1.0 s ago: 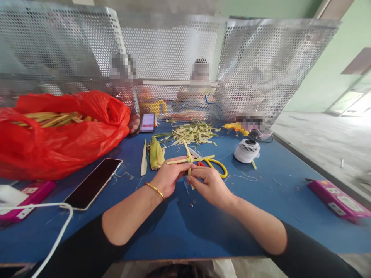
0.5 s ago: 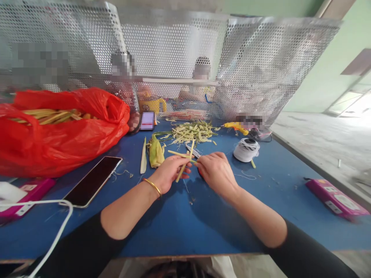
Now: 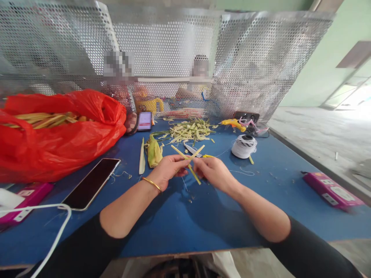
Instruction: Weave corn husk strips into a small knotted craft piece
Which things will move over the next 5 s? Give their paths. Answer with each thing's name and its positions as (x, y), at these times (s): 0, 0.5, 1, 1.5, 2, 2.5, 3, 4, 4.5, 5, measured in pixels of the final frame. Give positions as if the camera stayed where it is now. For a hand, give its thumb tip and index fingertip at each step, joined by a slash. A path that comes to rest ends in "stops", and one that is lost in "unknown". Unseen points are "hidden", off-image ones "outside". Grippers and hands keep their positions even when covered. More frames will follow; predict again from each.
woven corn husk strips: (189, 160) (192, 168) (195, 168) (189, 156) (187, 152) (184, 153) (196, 175) (189, 162) (190, 160) (192, 159)
left hand: (196, 162)/(194, 161) (199, 168)/(195, 174) (204, 174)/(192, 184) (196, 160)/(195, 160) (191, 160)/(190, 151) (186, 154)/(187, 151) (198, 177)/(203, 175) (189, 161)/(195, 161) (193, 161)/(197, 156) (198, 164)/(198, 159)
right hand: (193, 160)/(197, 175) (196, 157)/(198, 164) (195, 162)/(196, 168) (186, 170)/(191, 180) (193, 167)/(196, 175) (194, 163)/(200, 173) (198, 155)/(201, 160) (193, 162)/(196, 168) (192, 164)/(193, 168) (186, 173)/(186, 177)

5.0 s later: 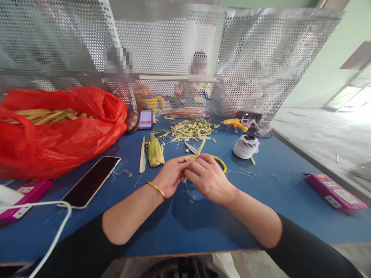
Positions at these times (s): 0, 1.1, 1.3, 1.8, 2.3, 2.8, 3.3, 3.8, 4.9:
woven corn husk strips: (193, 158) (186, 155) (186, 156) (194, 162) (192, 158) (189, 155) (187, 154) (193, 161) (193, 163)
left hand: (199, 164)/(200, 159) (191, 156)/(189, 154) (191, 156)/(189, 155) (197, 164)/(200, 163) (198, 162)/(197, 161) (195, 159)/(194, 157) (192, 155)/(191, 155) (198, 162)/(190, 160) (197, 164)/(190, 161)
right hand: (188, 173)/(187, 177) (199, 157)/(194, 153) (194, 166)/(188, 166) (198, 158)/(200, 166) (198, 155)/(198, 162) (196, 164)/(197, 169) (196, 154)/(195, 158) (196, 157)/(197, 159) (196, 165)/(198, 164)

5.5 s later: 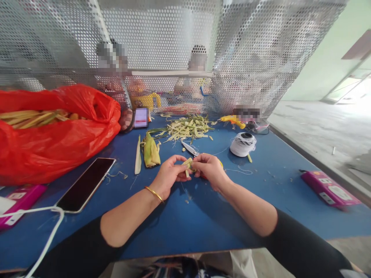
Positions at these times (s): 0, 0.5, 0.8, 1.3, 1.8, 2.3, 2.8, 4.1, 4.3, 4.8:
woven corn husk strips: (188, 164) (188, 165) (189, 164) (189, 164) (190, 165) (191, 166) (193, 174) (188, 163) (189, 165) (186, 159)
left hand: (191, 166)/(187, 162) (192, 165)/(187, 163) (193, 166)/(191, 163) (194, 163)/(188, 163) (196, 165)/(189, 165) (196, 167)/(190, 166) (198, 173)/(193, 171) (195, 166)/(192, 171) (197, 168)/(194, 172) (185, 157)/(186, 164)
right hand: (190, 165)/(193, 165) (189, 164)/(193, 162) (188, 162)/(191, 161) (187, 162)/(194, 164) (191, 164)/(194, 160) (192, 165)/(195, 159) (190, 164)/(195, 167) (191, 158)/(196, 165) (195, 157)/(196, 163) (182, 173)/(183, 174)

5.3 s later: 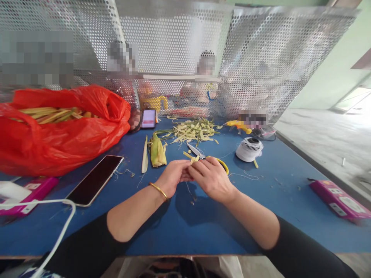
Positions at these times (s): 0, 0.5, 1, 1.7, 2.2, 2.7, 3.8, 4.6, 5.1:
woven corn husk strips: (194, 160) (192, 163) (192, 158) (191, 161) (191, 163) (195, 167) (199, 180) (199, 171) (192, 155)
left hand: (196, 167)/(195, 168) (200, 165)/(195, 169) (195, 159)/(198, 157) (196, 160)/(195, 158) (200, 162)/(196, 162) (201, 164)/(197, 167) (207, 178)/(199, 187) (207, 172)/(197, 179) (197, 159)/(195, 151)
right hand: (191, 171)/(192, 175) (190, 175)/(191, 179) (189, 166)/(193, 178) (190, 172)/(194, 181) (196, 166)/(199, 173) (195, 161)/(200, 168) (197, 165)/(200, 170) (197, 160)/(202, 167) (197, 160)/(200, 173)

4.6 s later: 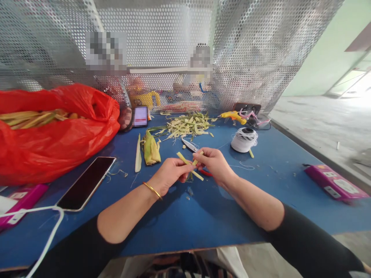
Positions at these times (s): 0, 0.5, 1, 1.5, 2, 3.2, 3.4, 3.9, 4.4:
woven corn husk strips: (192, 165) (185, 149) (185, 153) (184, 153) (189, 160) (184, 157) (181, 152) (186, 160) (178, 154)
left hand: (200, 166)/(191, 174) (189, 154)/(188, 145) (190, 157)/(187, 149) (186, 156)/(184, 149) (193, 158)/(195, 157) (189, 156)/(190, 159) (187, 152)/(189, 151) (192, 160)/(192, 158) (183, 151)/(182, 155)
right hand: (189, 155)/(195, 161) (190, 154)/(193, 167) (184, 164)/(187, 178) (183, 163)/(187, 176) (191, 151)/(195, 158) (188, 159)/(194, 167) (192, 152)/(189, 156) (184, 160)/(190, 172) (260, 143)/(260, 144)

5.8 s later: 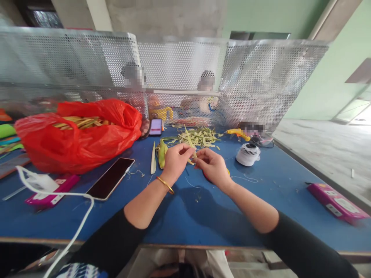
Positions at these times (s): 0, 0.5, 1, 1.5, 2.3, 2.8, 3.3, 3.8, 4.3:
woven corn husk strips: (193, 156) (201, 162) (200, 166) (201, 164) (203, 165) (200, 163) (198, 164) (198, 161) (198, 161)
left hand: (195, 149)/(194, 154) (205, 166)/(200, 172) (210, 171)/(198, 171) (205, 164)/(201, 171) (200, 171)/(200, 171) (204, 161)/(201, 167) (203, 162)/(197, 165) (202, 158)/(197, 164) (203, 162)/(197, 164)
right hand: (193, 159)/(196, 159) (199, 161)/(204, 165) (199, 163)/(203, 167) (200, 161)/(204, 167) (204, 155)/(207, 160) (199, 163)/(203, 167) (198, 164)/(202, 169) (199, 166)/(201, 168) (199, 164)/(202, 166)

